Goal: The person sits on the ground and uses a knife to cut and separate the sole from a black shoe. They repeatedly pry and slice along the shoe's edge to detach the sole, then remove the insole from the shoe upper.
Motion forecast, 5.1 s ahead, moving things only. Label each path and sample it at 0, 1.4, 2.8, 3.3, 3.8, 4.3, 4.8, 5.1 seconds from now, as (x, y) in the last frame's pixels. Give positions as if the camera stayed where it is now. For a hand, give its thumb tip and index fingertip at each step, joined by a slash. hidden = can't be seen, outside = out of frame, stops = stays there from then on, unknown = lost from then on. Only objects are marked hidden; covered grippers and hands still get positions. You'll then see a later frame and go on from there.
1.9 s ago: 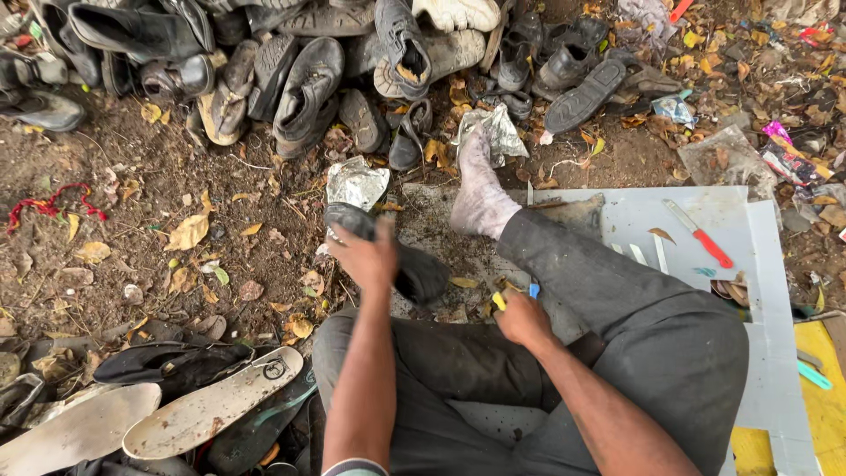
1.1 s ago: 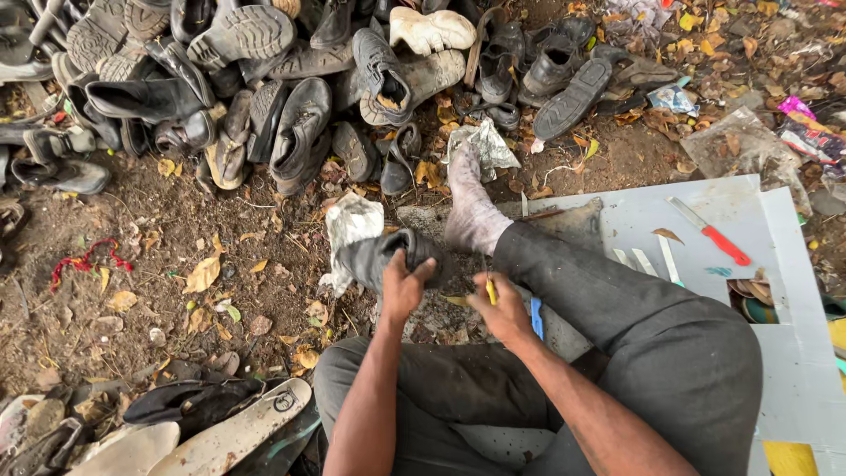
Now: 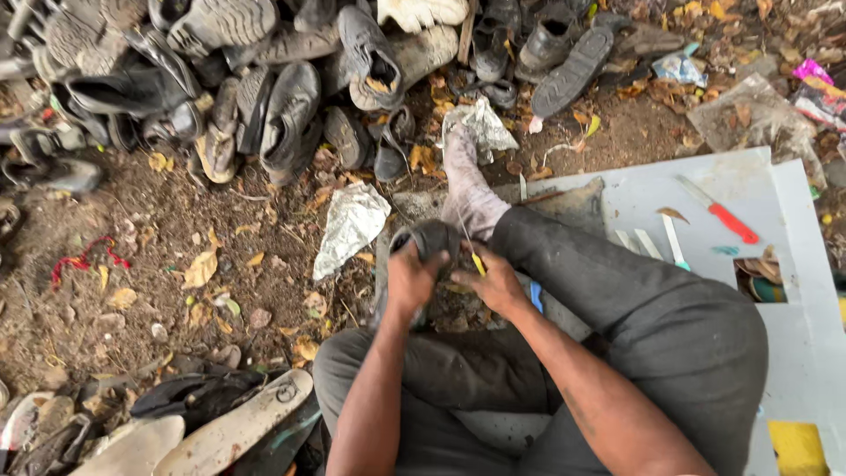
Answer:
yellow-handled knife: (473, 253) (470, 280) (479, 303) (473, 301) (471, 331) (475, 322) stops
left hand: (442, 260)/(436, 258) (456, 255)/(422, 245) (442, 274)/(425, 256) stops
right hand: (454, 280)/(464, 247) (470, 287)/(474, 274) (480, 311)/(484, 295) (483, 315)/(481, 295) (482, 342)/(479, 322) (479, 328)/(478, 317) (474, 337)/(472, 334) (468, 338)/(468, 338)

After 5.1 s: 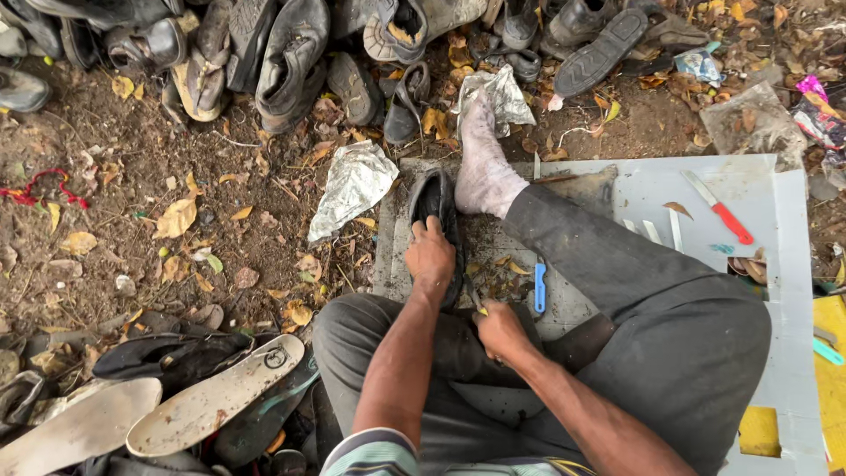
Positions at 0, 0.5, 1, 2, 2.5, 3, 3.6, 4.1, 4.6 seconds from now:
yellow-handled knife: (477, 303) (477, 339) (501, 322) (489, 302) (492, 305) (499, 284) (479, 286) (485, 307) (478, 305)
left hand: (440, 242)/(435, 231) (437, 238)/(427, 228) (483, 262)/(454, 267) (463, 260)/(453, 272) (464, 252)/(455, 261) (457, 249)/(448, 258) stops
right hand: (474, 318)/(472, 318) (477, 343)/(476, 345) (500, 329)/(503, 326) (486, 304)/(487, 302) (491, 316)/(496, 324) (498, 292)/(500, 298) (482, 298)/(484, 294) (482, 315)/(481, 315) (480, 316)/(482, 316)

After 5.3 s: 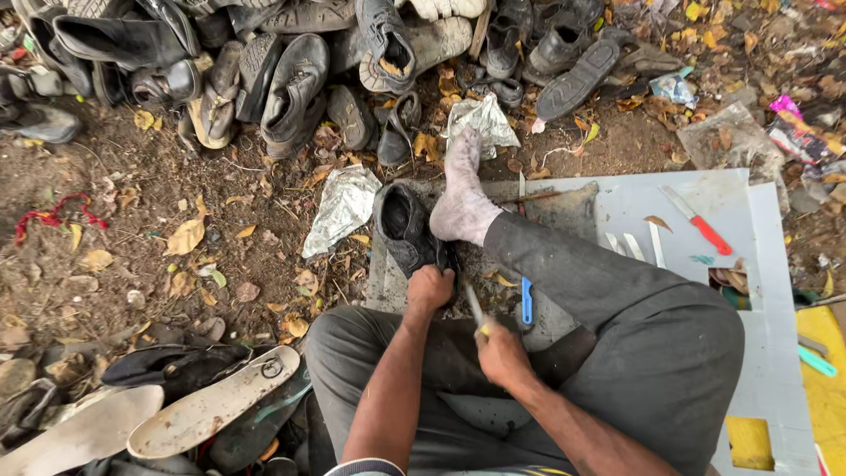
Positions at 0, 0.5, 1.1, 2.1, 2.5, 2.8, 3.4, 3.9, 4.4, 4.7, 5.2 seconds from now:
black shoe: (415, 242) (378, 252) (382, 253) (384, 254) (385, 251) (385, 261) (385, 252) (384, 258) (389, 251) (393, 249) (378, 264)
yellow-handled knife: (480, 319) (476, 310) (458, 270) (453, 280) (457, 292) (464, 313) (455, 281) (456, 290) (480, 322) (488, 302) (476, 296)
left hand: (451, 270)/(437, 278) (432, 248)/(424, 263) (432, 254)/(423, 271) (432, 260)/(431, 270) (435, 259)/(431, 271) (433, 261)/(431, 272) (427, 262)/(427, 270) (427, 263)/(428, 268) (438, 259)/(426, 265) (463, 272)/(437, 275) (443, 255)/(431, 267)
right hand: (476, 333)/(480, 324) (473, 325)/(474, 315) (463, 276)/(463, 273) (455, 289)/(459, 284) (464, 306)/(464, 294) (464, 313)/(463, 294) (460, 304)/(460, 297) (455, 295)/(459, 286) (479, 331)/(483, 323) (487, 311)/(492, 301) (477, 308)/(480, 294)

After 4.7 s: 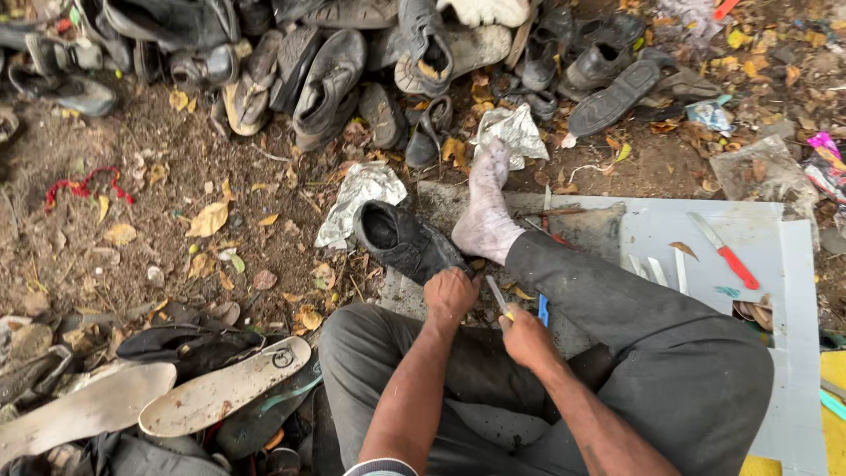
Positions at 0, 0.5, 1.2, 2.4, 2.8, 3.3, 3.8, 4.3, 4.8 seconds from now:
black shoe: (412, 246) (396, 260) (400, 254) (398, 253) (396, 250) (395, 253) (401, 254) (399, 255) (403, 246)
yellow-handled knife: (504, 308) (493, 300) (481, 292) (472, 310) (463, 290) (463, 293) (491, 298) (496, 289) (462, 264)
left hand: (480, 276)/(454, 277) (461, 256)/(448, 268) (458, 256)/(448, 270) (445, 251)/(445, 257) (444, 254)/(444, 261) (443, 253)/(438, 259) (473, 275)/(442, 272) (459, 244)/(444, 256) (452, 237)/(438, 251)
right hand: (502, 317)/(508, 308) (493, 312)/(497, 300) (481, 303)/(484, 295) (469, 314)/(471, 307) (459, 295)/(464, 294) (461, 301)/(467, 299) (487, 307)/(490, 304) (492, 297)/(493, 292) (460, 280)/(463, 268)

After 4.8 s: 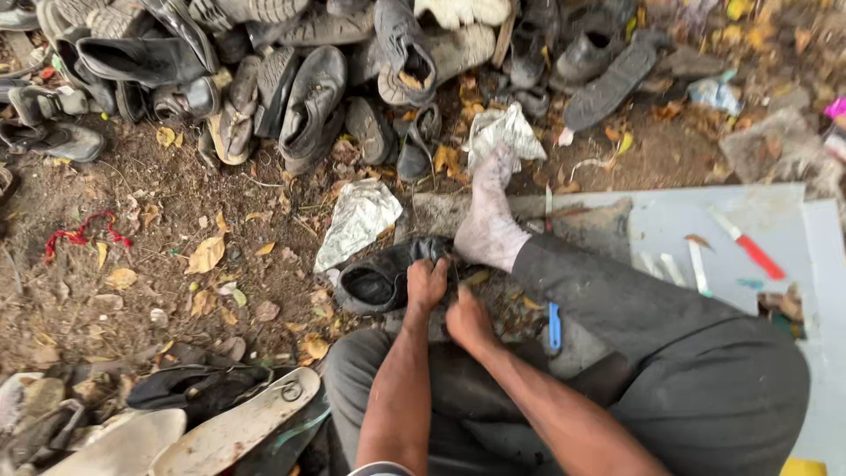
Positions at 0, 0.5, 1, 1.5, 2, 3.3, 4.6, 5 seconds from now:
black shoe: (397, 275) (394, 277) (395, 292) (396, 277) (396, 277) (431, 267) (429, 278) (428, 286)
yellow-handled knife: (459, 288) (454, 294) (484, 321) (503, 320) (457, 283) (496, 288) (462, 276) (470, 337)
left hand: (445, 262)/(433, 276) (438, 257)/(433, 274) (461, 290)/(430, 285) (446, 255)/(433, 269) (438, 256)/(436, 262) (446, 241)/(435, 254) (413, 242)/(415, 254) (443, 252)/(432, 269)
right hand: (458, 305)/(461, 292) (454, 308)/(457, 299) (476, 326)/(478, 322) (499, 332)/(493, 326) (456, 299)/(459, 292) (489, 299)/(486, 292) (466, 288)/(465, 294) (468, 336)/(474, 338)

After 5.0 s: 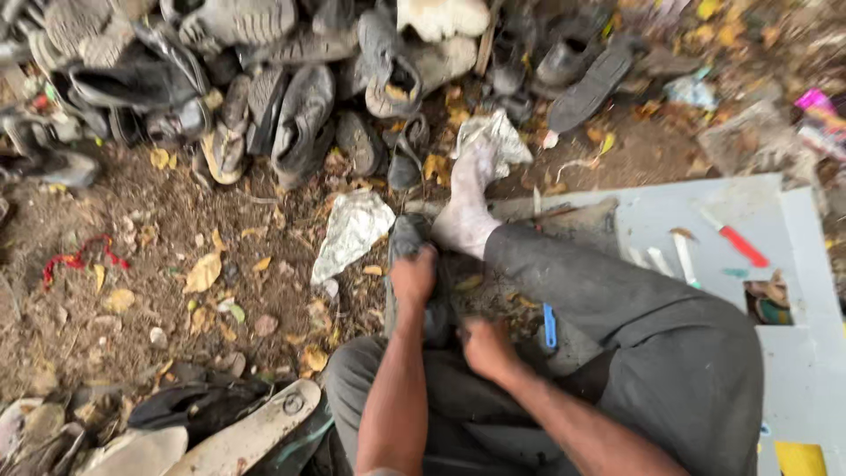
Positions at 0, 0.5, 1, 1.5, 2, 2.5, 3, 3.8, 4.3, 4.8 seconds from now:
yellow-handled knife: (461, 328) (459, 317) (468, 300) (450, 284) (455, 310) (463, 319) (456, 321) (468, 318) (470, 278) (454, 261)
left hand: (432, 247)/(423, 263) (434, 274)/(422, 281) (428, 278)/(429, 276) (433, 281)/(429, 282) (438, 280)/(428, 285) (434, 283)/(423, 289) (423, 281)/(417, 287) (441, 248)/(443, 228) (453, 319)/(411, 302) (450, 299)/(428, 295)
right hand: (459, 327)/(466, 329) (470, 334)/(467, 327) (465, 314)/(468, 315) (450, 290)/(453, 296) (461, 311)/(459, 308) (467, 322)/(471, 323) (458, 315)/(461, 316) (468, 321)/(467, 311) (472, 288)/(472, 275) (458, 273)/(458, 256)

